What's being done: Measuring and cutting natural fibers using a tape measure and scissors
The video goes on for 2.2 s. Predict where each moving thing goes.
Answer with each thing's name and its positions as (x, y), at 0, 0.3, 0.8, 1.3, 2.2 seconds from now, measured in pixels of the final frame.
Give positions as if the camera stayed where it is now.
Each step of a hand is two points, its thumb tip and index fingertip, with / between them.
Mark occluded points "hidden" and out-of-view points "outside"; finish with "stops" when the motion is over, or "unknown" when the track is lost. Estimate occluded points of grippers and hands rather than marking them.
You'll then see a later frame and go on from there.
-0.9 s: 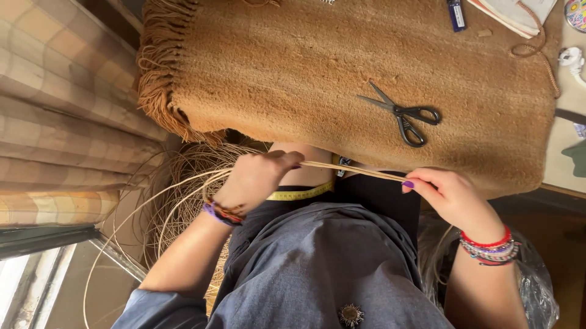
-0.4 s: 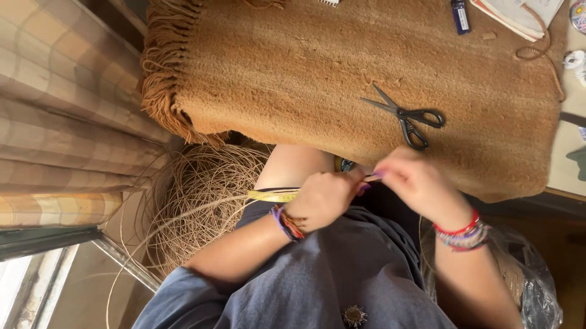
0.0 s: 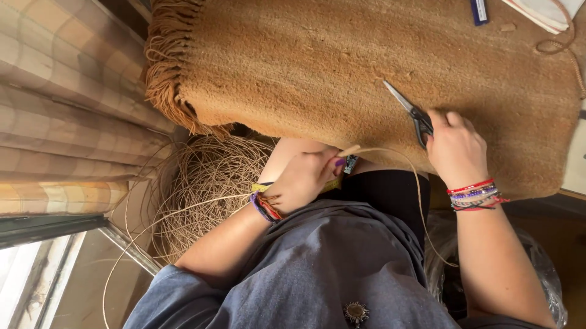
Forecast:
black-handled scissors: (415, 112) (425, 147) (376, 180) (376, 179) (408, 113)
bunch of long tan fiber strands: (342, 154) (326, 142) (351, 164) (353, 167) (352, 156)
left hand: (339, 162)/(337, 171) (324, 151)/(322, 161) (347, 171)/(341, 177) (352, 172)/(345, 188) (346, 162)/(346, 184)
right hand: (430, 143)/(433, 113) (416, 177)/(411, 157) (370, 209)/(362, 188) (369, 200)/(360, 192) (416, 142)/(416, 123)

